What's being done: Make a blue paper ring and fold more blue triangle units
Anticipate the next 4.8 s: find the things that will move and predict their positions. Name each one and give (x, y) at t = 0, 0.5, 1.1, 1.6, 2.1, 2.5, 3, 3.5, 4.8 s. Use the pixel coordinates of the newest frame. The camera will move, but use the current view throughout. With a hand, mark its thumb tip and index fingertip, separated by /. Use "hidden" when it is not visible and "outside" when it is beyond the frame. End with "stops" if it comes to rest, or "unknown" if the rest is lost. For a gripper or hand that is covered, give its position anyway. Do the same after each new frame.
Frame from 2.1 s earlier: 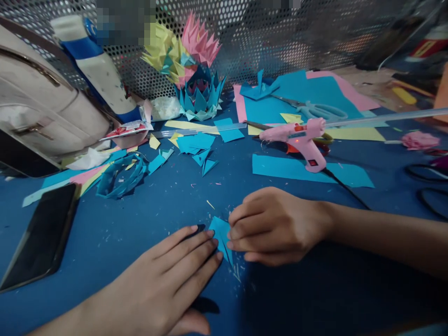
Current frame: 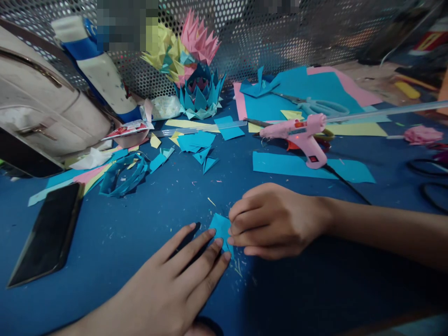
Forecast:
left hand: outside/(230, 259) outside/(235, 266) outside/(234, 265) outside/(230, 261) outside/(233, 262) outside/(235, 275) (220, 312)/(236, 269) (220, 298)/(235, 267) (212, 276)/(226, 250)
right hand: (247, 256)/(234, 246) (247, 256)/(235, 247) (248, 256)/(234, 246) (250, 256)/(234, 247) (248, 254)/(233, 247) (239, 238)/(225, 232) (232, 239)/(223, 226) (233, 238)/(211, 229) (229, 246)/(228, 230)

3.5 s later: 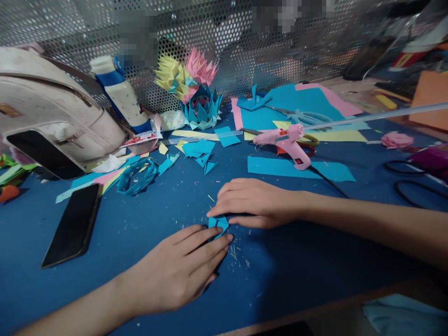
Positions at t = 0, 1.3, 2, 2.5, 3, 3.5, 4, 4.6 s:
left hand: (218, 270)/(230, 248) (211, 256)/(223, 236) (213, 255)/(218, 232) (213, 253)/(218, 233) (211, 253)/(217, 231) (212, 259)/(219, 227) (213, 262)/(222, 230) (212, 263)/(225, 234)
right hand: (228, 224)/(210, 217) (225, 231)/(226, 221) (228, 217)/(223, 219) (228, 224)/(220, 224) (230, 220)/(230, 226) (230, 229)/(219, 223) (227, 223)/(216, 216) (235, 223)/(233, 225)

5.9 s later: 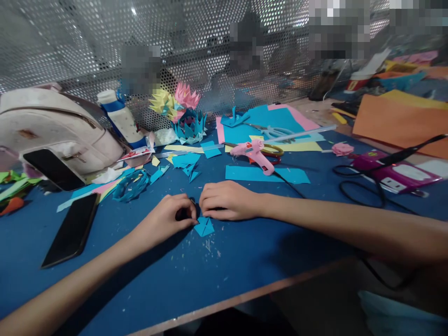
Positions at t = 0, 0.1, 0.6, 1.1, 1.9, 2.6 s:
small folded blue paper triangle: (204, 226) (204, 226) (205, 226) (200, 211) (203, 218) (202, 218)
left hand: (197, 218)/(195, 220) (198, 217)/(196, 221) (197, 220)/(196, 221) (202, 215)/(198, 215) (196, 237)/(201, 220) (193, 235)/(200, 220)
right hand: (203, 216)/(206, 216) (204, 217)/(205, 216) (204, 213)/(205, 214) (199, 209)/(201, 207) (203, 208)/(203, 209) (206, 211)/(201, 215)

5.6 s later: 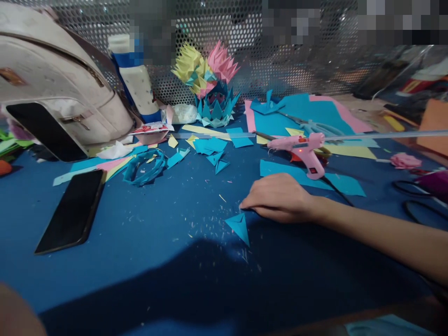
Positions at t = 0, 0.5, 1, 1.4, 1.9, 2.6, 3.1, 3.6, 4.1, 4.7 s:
small folded blue paper triangle: (239, 227) (241, 226) (242, 226) (244, 226) (243, 223) (246, 227) (245, 230) (247, 234) (247, 231) (245, 236)
right hand: (253, 207)/(242, 208) (254, 209)/(242, 208) (254, 207)/(250, 207) (253, 224)/(246, 218) (247, 223)/(240, 218) (249, 223)/(249, 225) (250, 229)/(253, 225) (255, 232)/(245, 225) (257, 231)/(255, 224) (243, 223)/(245, 220)

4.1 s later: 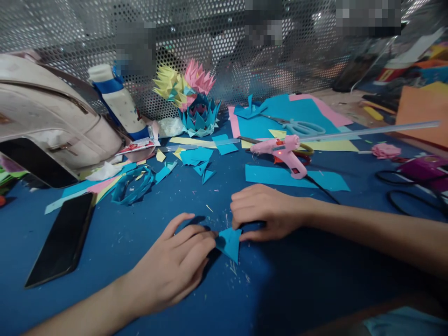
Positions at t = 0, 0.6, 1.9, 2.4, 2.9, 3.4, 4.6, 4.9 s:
small folded blue paper triangle: (229, 242) (229, 246) (227, 228) (226, 224) (225, 222) (226, 220) (227, 227) (227, 227)
left hand: (205, 253)/(219, 246) (225, 237)/(222, 237) (213, 223)/(225, 226) (222, 218)/(208, 239) (219, 218)/(210, 239) (217, 219)/(215, 237) (221, 223)/(212, 236) (218, 221)/(211, 232)
right hand: (238, 240)/(238, 232) (226, 233)/(229, 229) (229, 226)/(236, 225) (227, 220)/(234, 225) (229, 234)/(217, 219) (227, 225)/(218, 217) (229, 217)/(227, 219) (229, 216)/(227, 218)

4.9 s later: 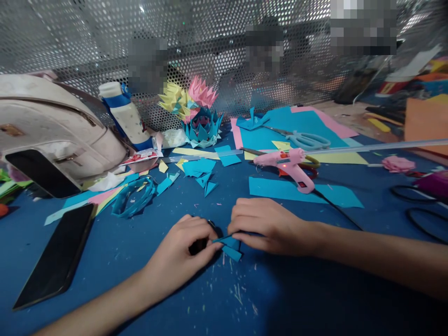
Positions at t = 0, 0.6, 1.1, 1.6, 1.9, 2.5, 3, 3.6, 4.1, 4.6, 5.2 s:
small folded blue paper triangle: (230, 246) (232, 250) (233, 251) (233, 253) (236, 255) (233, 258) (235, 256) (232, 253) stops
left hand: (221, 240)/(213, 252) (218, 239)/(214, 252) (216, 237)/(208, 255) (216, 240)/(209, 257) (214, 245)/(208, 258) (250, 335)/(243, 284) (246, 330)/(242, 272) (235, 311)/(230, 268) (235, 314)/(229, 268) (239, 318)/(232, 270) (236, 311)/(231, 268)
right hand: (232, 234)/(230, 236) (233, 236)/(233, 238) (233, 235)/(236, 238) (234, 237)/(236, 240) (234, 239)/(238, 242) (232, 246)/(237, 242) (230, 243)/(234, 240) (230, 237)/(230, 239) (235, 243)/(233, 243) (234, 240)/(233, 242) (236, 247)/(241, 245)

